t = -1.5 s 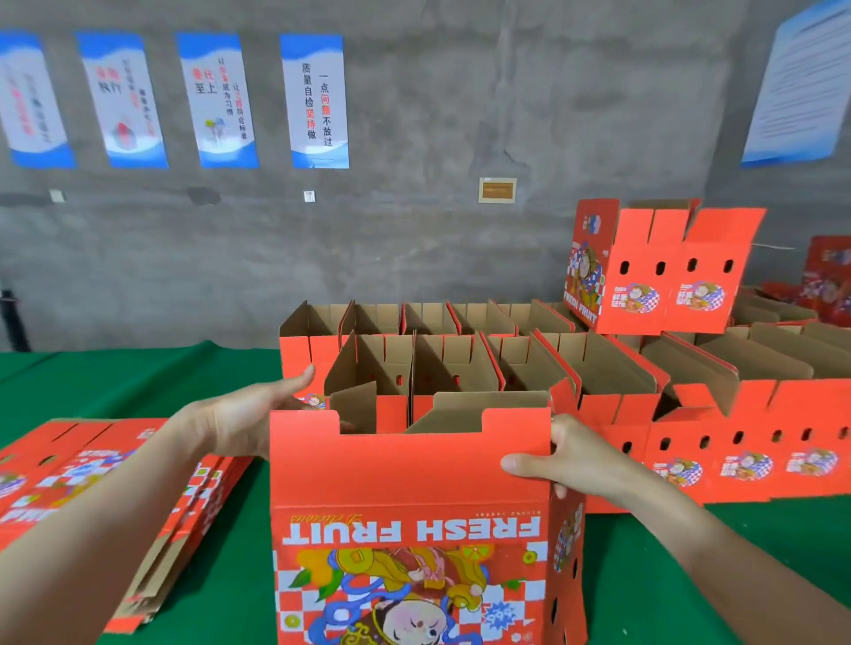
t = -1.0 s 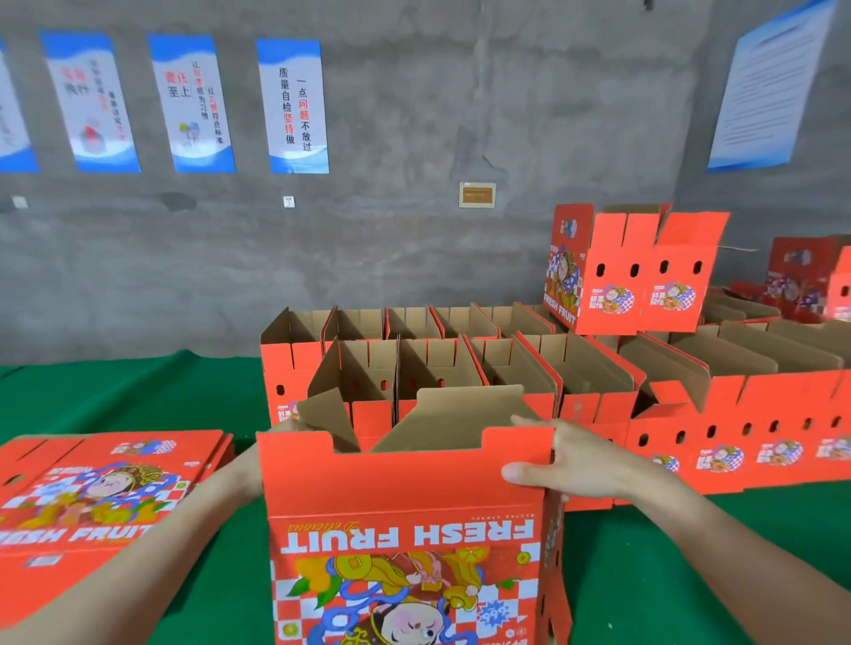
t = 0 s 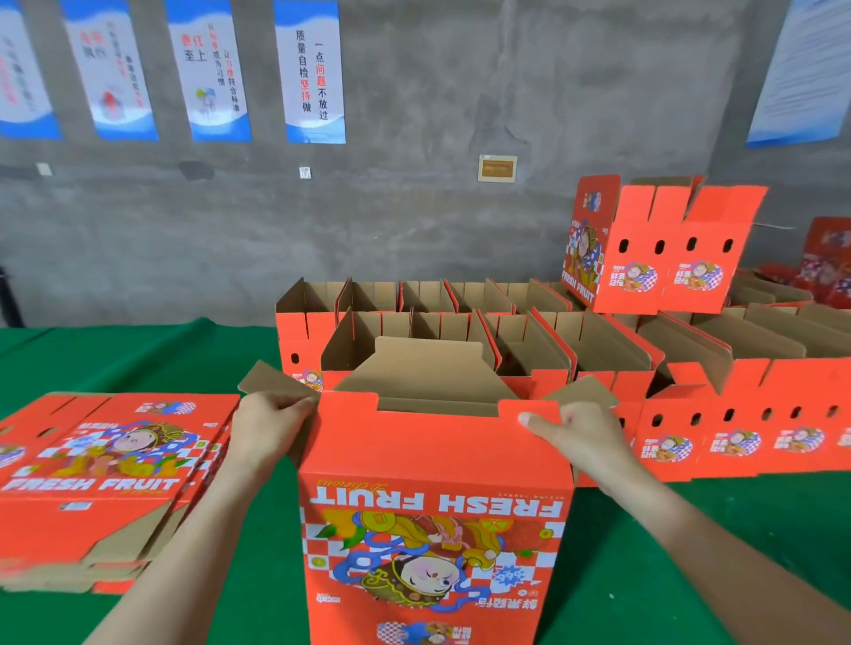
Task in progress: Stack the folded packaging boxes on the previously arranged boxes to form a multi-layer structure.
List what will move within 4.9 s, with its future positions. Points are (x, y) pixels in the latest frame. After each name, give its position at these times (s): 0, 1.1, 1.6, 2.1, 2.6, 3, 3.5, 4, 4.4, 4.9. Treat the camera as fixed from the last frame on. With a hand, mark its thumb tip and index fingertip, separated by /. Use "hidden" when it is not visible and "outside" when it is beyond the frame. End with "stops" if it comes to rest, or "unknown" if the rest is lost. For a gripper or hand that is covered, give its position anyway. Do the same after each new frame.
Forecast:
red Fresh Fruit box: (432, 512) (424, 517) (430, 511) (422, 506) (425, 512) (426, 525) (426, 537) stops
left hand: (306, 402)/(311, 402) (339, 446)/(329, 378) (381, 435)/(381, 403) (355, 415)/(370, 366) (366, 417)/(371, 368) (357, 421)/(365, 386) (343, 424)/(344, 408) (382, 439)/(370, 409) (385, 441)/(363, 410) (385, 450)/(359, 410)
right hand: (519, 412)/(566, 442) (436, 427)/(446, 378) (449, 439)/(465, 361) (477, 389)/(506, 312) (485, 436)/(471, 418) (499, 449)/(492, 441) (492, 448)/(499, 374) (496, 427)/(477, 419) (477, 459)/(472, 409) (474, 466)/(473, 411)

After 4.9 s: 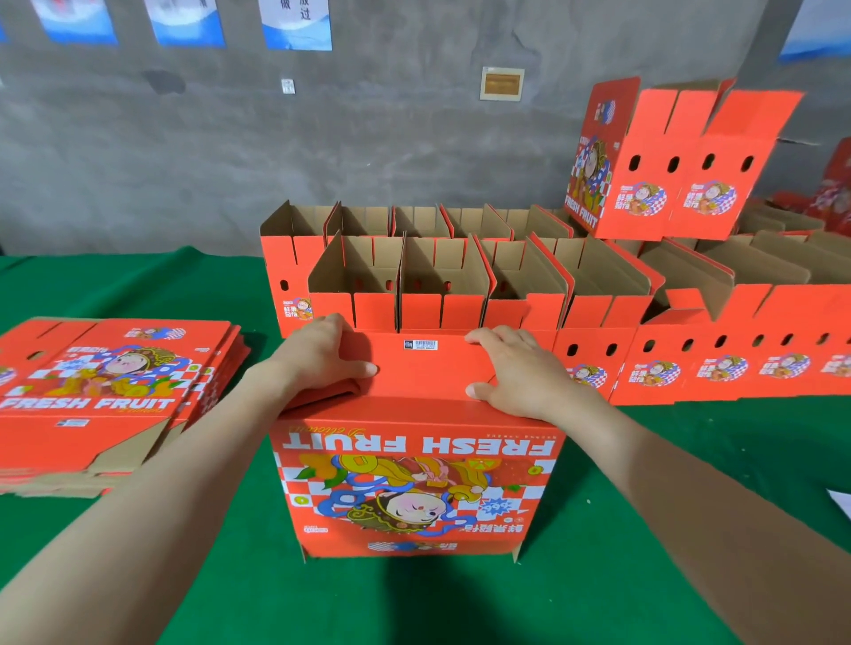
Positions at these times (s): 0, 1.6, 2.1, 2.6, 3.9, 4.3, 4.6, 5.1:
red Fresh Fruit box: (416, 452) (370, 344) (384, 236) (440, 188) (556, 177) (593, 169) (593, 173) (566, 178)
red Fresh Fruit box: (637, 162) (637, 162) (637, 162) (637, 162) (637, 162) (668, 155) (664, 157) (644, 151)
red Fresh Fruit box: (731, 165) (731, 165) (731, 165) (731, 165) (731, 165) (736, 163) (724, 162) (701, 147)
right hand: (464, 383)/(464, 330) (474, 386)/(494, 277) (481, 348)/(506, 190) (418, 275)/(435, 204) (532, 192)/(554, 168) (561, 181)/(586, 158) (560, 189)/(583, 164) (500, 205)/(501, 191)

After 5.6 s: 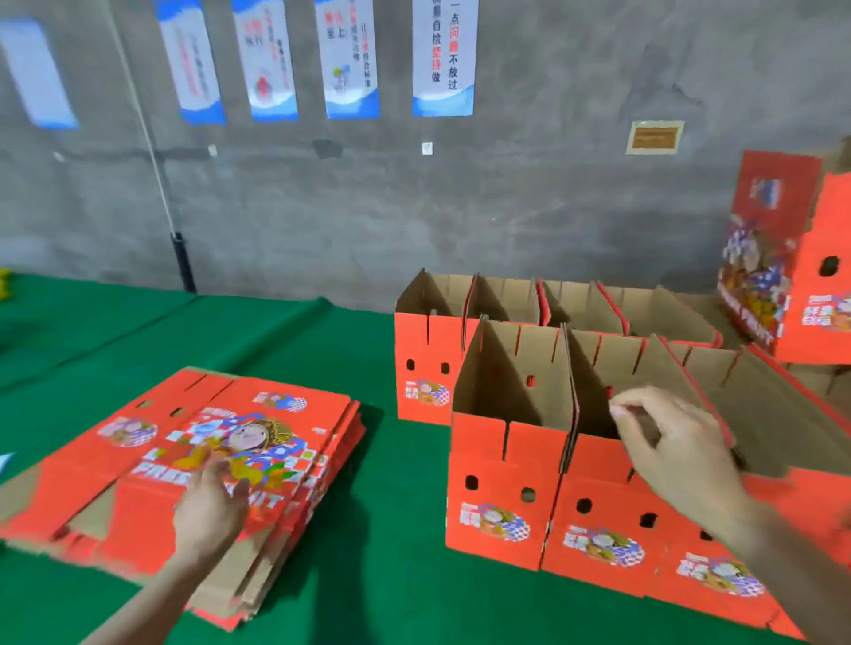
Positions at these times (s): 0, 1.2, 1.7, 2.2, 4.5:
red Fresh Fruit box: (199, 459) (233, 512) (224, 452) (214, 410) outside
left hand: (243, 488)/(227, 473) (236, 539)/(240, 491) (152, 543)/(186, 431) (153, 378)/(161, 395) (445, 472)/(421, 512)
right hand: (623, 411)/(616, 411) (357, 480)/(352, 487) (366, 393)/(359, 395) (394, 440)/(380, 462) outside

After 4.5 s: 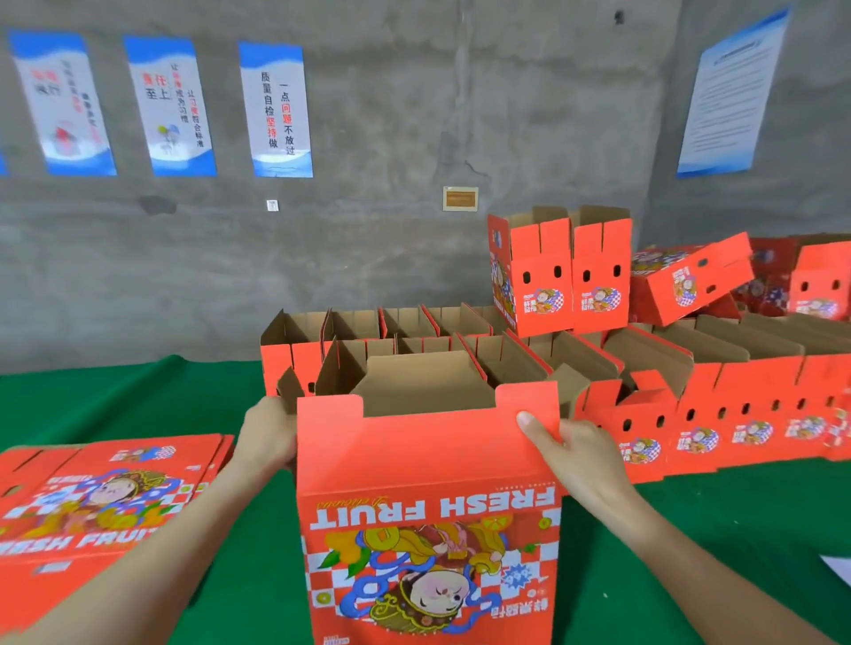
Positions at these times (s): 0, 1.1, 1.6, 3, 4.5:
red Fresh Fruit box: (428, 512) (439, 558) (434, 553) (427, 554) (432, 575)
left hand: (311, 414)/(298, 440) (345, 495)/(329, 393) (358, 493)/(352, 405) (359, 460)/(371, 420) (388, 494)/(368, 447)
right hand: (520, 413)/(561, 462) (530, 484)/(543, 429) (540, 476)/(479, 414) (515, 485)/(505, 489) (475, 483)/(471, 432)

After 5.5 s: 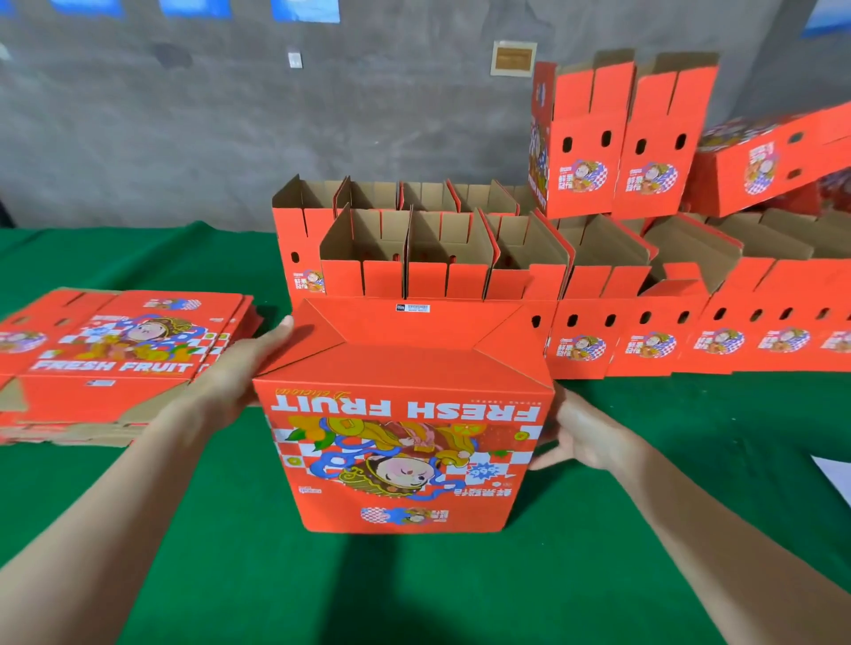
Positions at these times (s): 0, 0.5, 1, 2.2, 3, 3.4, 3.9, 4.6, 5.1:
red Fresh Fruit box: (406, 412) (385, 406) (387, 316) (451, 128) (517, 158) (569, 148) (579, 156) stops
left hand: (297, 323)/(316, 347) (238, 418)/(264, 374) (217, 367)/(269, 379) (405, 174)/(418, 174) (500, 234)/(498, 197) (504, 239)/(498, 230) (501, 235)/(497, 225) (414, 200)/(419, 189) (108, 374)/(80, 385)
right hand: (515, 370)/(502, 401) (524, 398)/(515, 351) (493, 419)/(516, 323) (437, 180)/(431, 83) (527, 170)/(520, 114) (569, 163)/(578, 105) (559, 166)/(590, 119) (505, 184)/(506, 165) (377, 218)/(370, 207)

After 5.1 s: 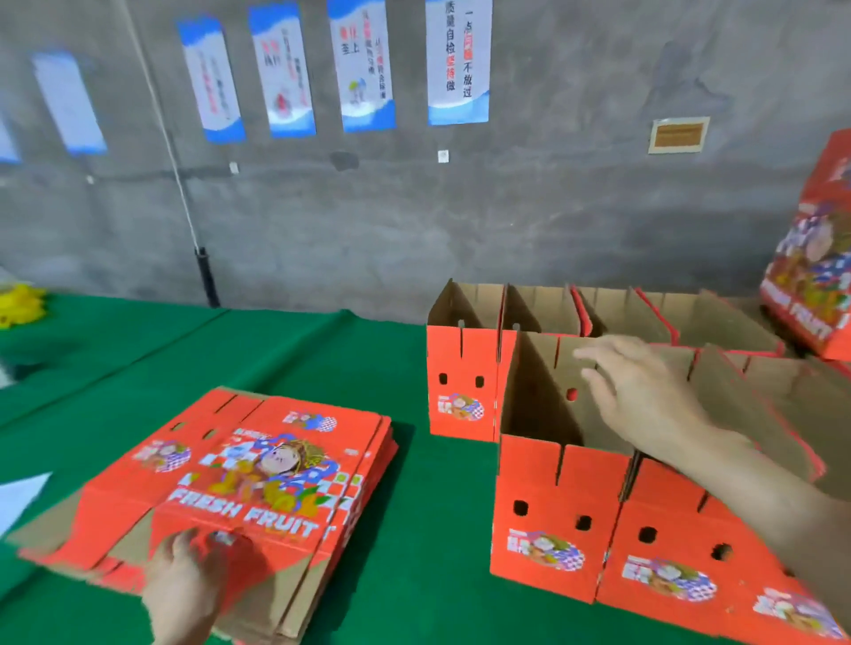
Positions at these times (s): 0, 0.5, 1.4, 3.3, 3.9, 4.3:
red Fresh Fruit box: (226, 485) (211, 504) (251, 447) outside outside outside
left hand: (227, 549)/(201, 546) (281, 557)/(280, 517) (212, 469)/(243, 431) (613, 508)/(587, 575) unknown
right hand: (594, 385)/(583, 366) (371, 513)/(373, 490) (422, 482)/(407, 481) outside outside outside

